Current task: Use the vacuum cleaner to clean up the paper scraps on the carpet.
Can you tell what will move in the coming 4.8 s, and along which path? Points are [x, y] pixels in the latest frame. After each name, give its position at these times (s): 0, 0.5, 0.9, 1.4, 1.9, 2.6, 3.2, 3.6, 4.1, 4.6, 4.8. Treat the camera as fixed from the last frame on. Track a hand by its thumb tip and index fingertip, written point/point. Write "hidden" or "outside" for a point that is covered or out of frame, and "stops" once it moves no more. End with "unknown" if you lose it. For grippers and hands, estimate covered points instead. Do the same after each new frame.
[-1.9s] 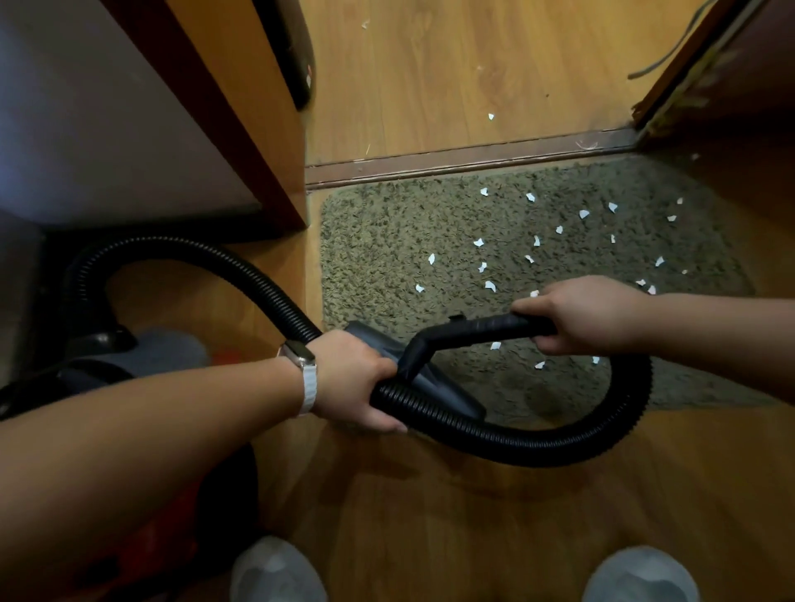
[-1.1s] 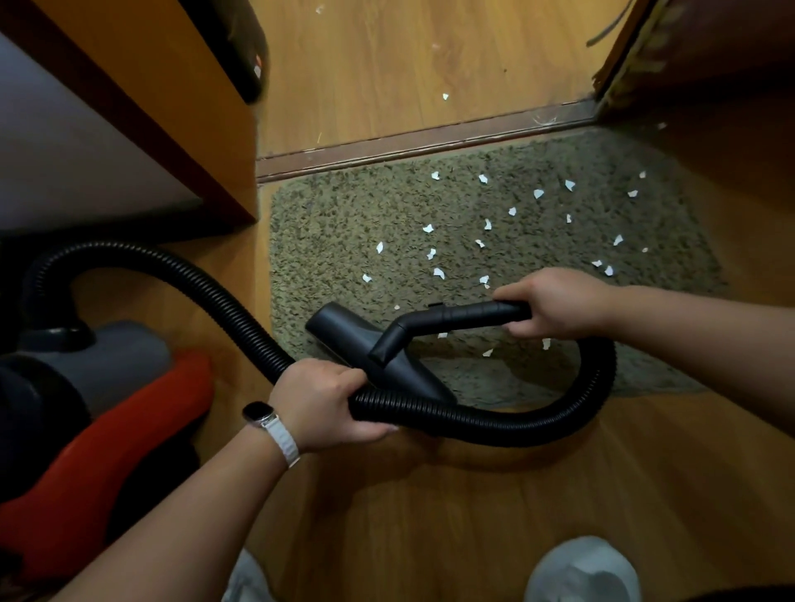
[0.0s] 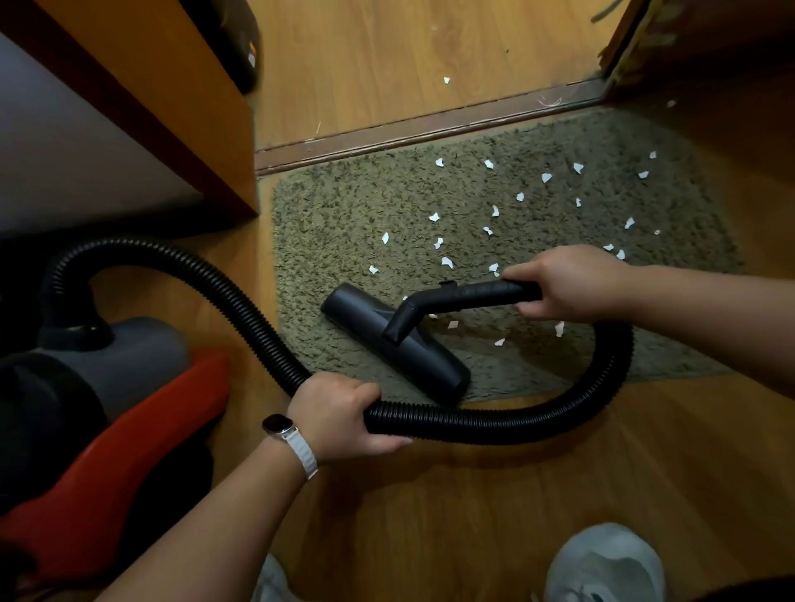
black vacuum floor nozzle with handle: [396, 338] [413, 297] [425, 317] [435, 312] [441, 234] [383, 265] [374, 282] [430, 220] [417, 243] [461, 198] [471, 172]
black ribbed vacuum hose: [364, 416] [367, 406] [380, 392] [387, 388] [383, 384] [368, 393] [364, 399] [377, 377] [383, 375] [386, 352] [387, 339]
left hand: [411, 433]/[365, 414] [416, 425]/[369, 407] [426, 409]/[380, 390] [434, 404]/[386, 385] [431, 399]/[383, 385] [415, 408]/[370, 392] [410, 415]/[366, 398] [423, 395]/[377, 379] [429, 394]/[383, 372] [434, 370]/[385, 352] [437, 359]/[389, 340]
right hand: [515, 303]/[513, 289] [538, 279]/[535, 266] [555, 290]/[552, 279] [570, 297]/[565, 287] [565, 247]/[574, 243] [502, 248]/[507, 241] [490, 257]/[497, 250] [546, 227]/[551, 217] [538, 242]/[541, 233] [575, 217]/[584, 212] [580, 203]/[592, 202]

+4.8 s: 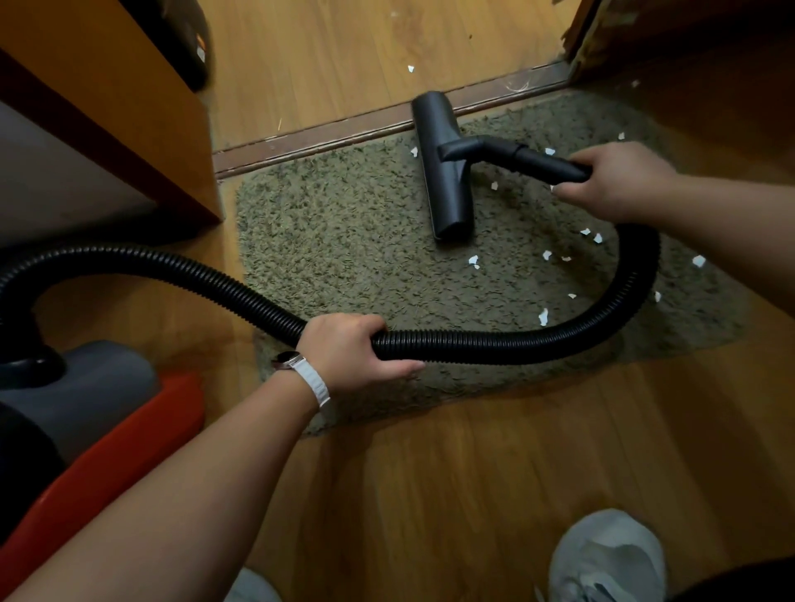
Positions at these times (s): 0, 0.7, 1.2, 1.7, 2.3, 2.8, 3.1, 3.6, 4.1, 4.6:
black vacuum floor nozzle with handle: [443, 163] [372, 202] [449, 174] [425, 186] [377, 207] [445, 176] [432, 236] [477, 246] [468, 305] [488, 302]
black ribbed vacuum hose: [369, 344] [359, 359] [375, 349] [373, 355] [363, 365] [370, 360] [380, 360] [430, 354] [442, 368] [451, 382]
left hand: [423, 361]/[371, 344] [409, 373]/[362, 357] [428, 368]/[374, 349] [430, 375]/[374, 354] [415, 383]/[367, 362] [422, 380]/[369, 360] [434, 384]/[377, 360] [490, 378]/[430, 359] [504, 393]/[442, 367] [507, 411]/[450, 377]
right hand: [556, 189]/[567, 187] [485, 200]/[488, 191] [562, 199]/[569, 195] [543, 202]/[555, 199] [490, 207]/[502, 204] [557, 203]/[568, 205] [555, 242]/[565, 238] [615, 256]/[611, 247] [613, 280]/[619, 272] [641, 288]/[646, 282]

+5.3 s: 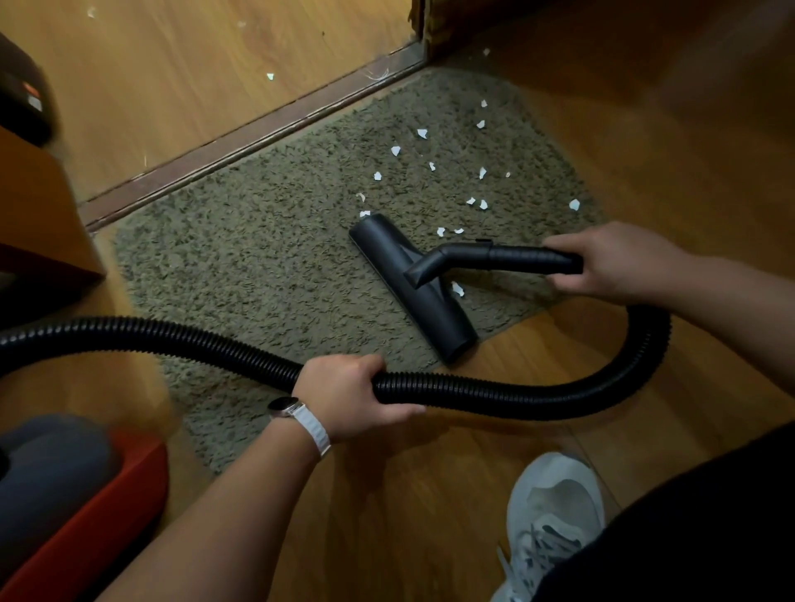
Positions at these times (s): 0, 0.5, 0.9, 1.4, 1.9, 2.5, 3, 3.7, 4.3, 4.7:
black vacuum floor nozzle with handle: [414, 284] [444, 268] [465, 253] [469, 236] [456, 218] [416, 247] [399, 253] [380, 240] [398, 197] [363, 192]
black ribbed vacuum hose: [369, 387] [373, 381] [377, 380] [376, 378] [372, 382] [371, 391] [368, 397] [361, 379] [357, 357] [347, 351]
left hand: [423, 407]/[374, 381] [431, 398]/[377, 379] [434, 400]/[380, 377] [431, 400]/[378, 373] [427, 401]/[373, 379] [429, 409]/[372, 392] [426, 417]/[370, 396] [413, 398]/[362, 376] [409, 374]/[358, 356] [401, 363]/[353, 353]
right hand: [550, 277]/[544, 263] [584, 289]/[574, 261] [599, 288]/[591, 267] [593, 282]/[590, 261] [574, 263]/[574, 245] [540, 278]/[541, 266] [525, 275]/[525, 260] [502, 259]/[508, 240] [516, 226]/[523, 212] [476, 211]/[483, 197]

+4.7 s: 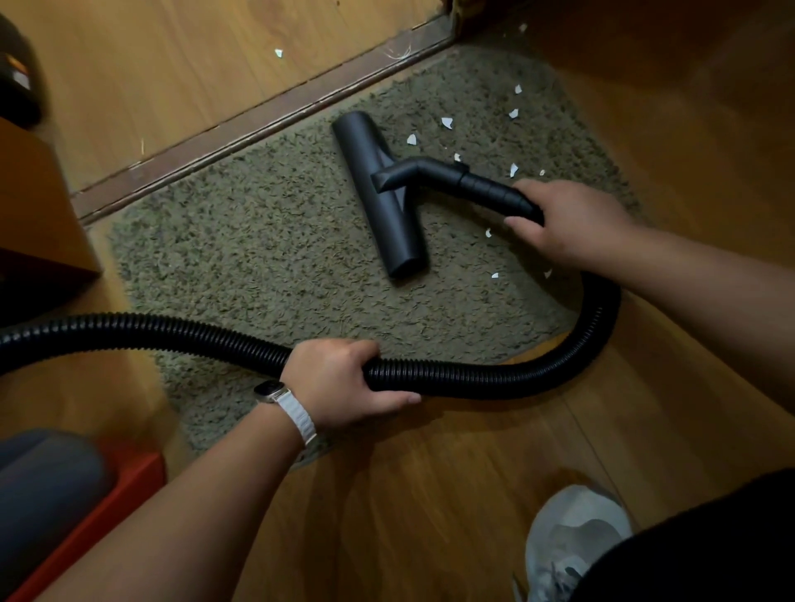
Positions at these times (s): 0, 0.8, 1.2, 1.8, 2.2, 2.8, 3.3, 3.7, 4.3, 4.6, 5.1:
black vacuum floor nozzle with handle: [380, 191] [377, 199] [392, 178] [419, 131] [398, 151] [387, 190] [449, 230] [502, 255] [482, 293] [574, 243] [483, 263]
black ribbed vacuum hose: [360, 374] [350, 363] [354, 357] [351, 350] [353, 363] [358, 371] [396, 410] [416, 420] [411, 428] [418, 417] [411, 425]
left hand: [420, 392]/[366, 373] [409, 375]/[355, 363] [415, 370]/[359, 358] [412, 360]/[360, 349] [413, 377]/[359, 360] [421, 388]/[364, 371] [453, 440]/[397, 401] [476, 455]/[414, 408] [469, 463]/[414, 414] [479, 451]/[417, 408] [470, 462]/[413, 412]
right hand: [507, 217]/[516, 200] [505, 223]/[510, 202] [520, 210]/[529, 194] [535, 181]/[544, 168] [520, 190]/[526, 174] [516, 210]/[516, 188] [583, 281]/[582, 260] [647, 315]/[646, 289] [629, 356]/[624, 324] [711, 338]/[719, 318] [633, 324]/[640, 285]

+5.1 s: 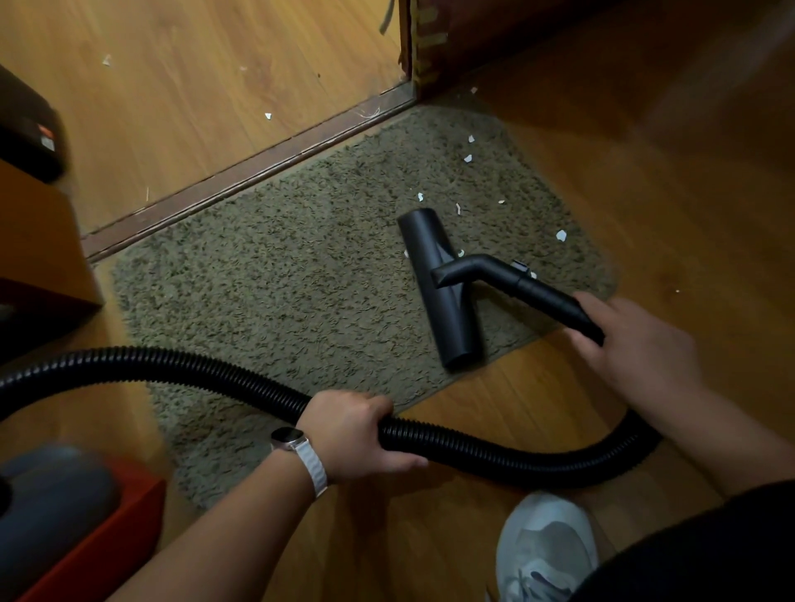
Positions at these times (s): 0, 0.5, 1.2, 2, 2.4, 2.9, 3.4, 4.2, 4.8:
black vacuum floor nozzle with handle: [441, 284] [489, 255] [541, 262] [510, 268] [535, 253] [574, 232] [482, 258] [431, 257] [451, 205]
black ribbed vacuum hose: [375, 431] [378, 422] [383, 419] [399, 386] [407, 375] [414, 372] [411, 378] [392, 390] [371, 355]
left hand: [426, 461]/[380, 421] [431, 450]/[381, 414] [435, 451]/[389, 410] [454, 410]/[400, 387] [464, 398]/[406, 371] [472, 397]/[414, 364] [468, 402]/[410, 374] [447, 416]/[394, 383] [421, 375]/[372, 355]
right hand: [572, 332]/[577, 298] [607, 328]/[608, 306] [647, 359]/[645, 355] [625, 347]/[626, 331] [644, 340]/[643, 329] [675, 324]/[677, 320] [603, 314]/[603, 290] [554, 290]/[555, 261] [557, 257]/[562, 236]

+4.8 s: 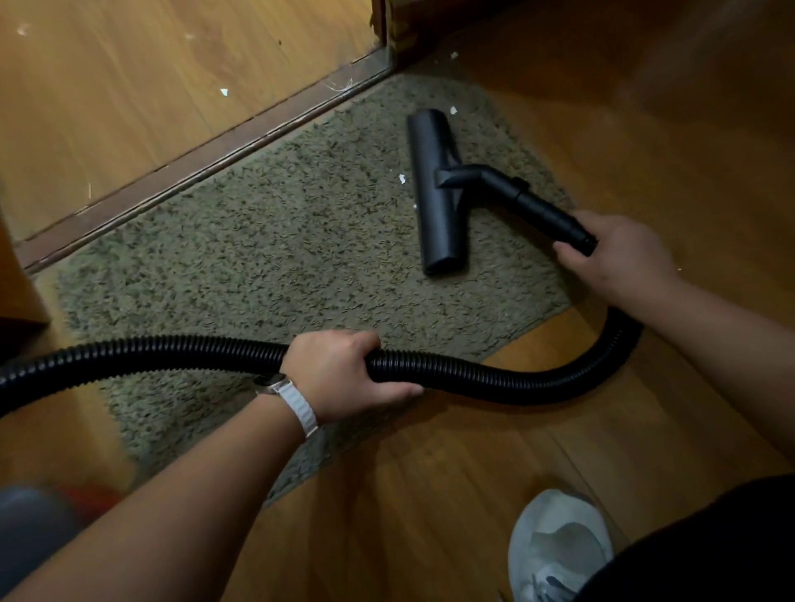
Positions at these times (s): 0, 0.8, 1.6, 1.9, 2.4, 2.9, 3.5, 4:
black vacuum floor nozzle with handle: [439, 189] [363, 218] [460, 205] [446, 216] [512, 156] [471, 122] [466, 115] [372, 178]
black ribbed vacuum hose: [363, 365] [340, 370] [369, 360] [365, 373] [370, 360] [365, 337] [367, 337] [363, 354]
left hand: [421, 386]/[363, 363] [396, 389]/[345, 368] [424, 379]/[372, 356] [422, 394]/[370, 368] [427, 382]/[373, 356] [426, 349]/[365, 342] [429, 349]/[365, 341] [421, 372]/[366, 351]
right hand: [558, 242]/[561, 218] [491, 238]/[490, 209] [585, 267]/[593, 240] [576, 265]/[581, 235] [620, 238]/[621, 233] [580, 173]/[589, 168] [574, 169]/[581, 161] [494, 195]/[498, 174]

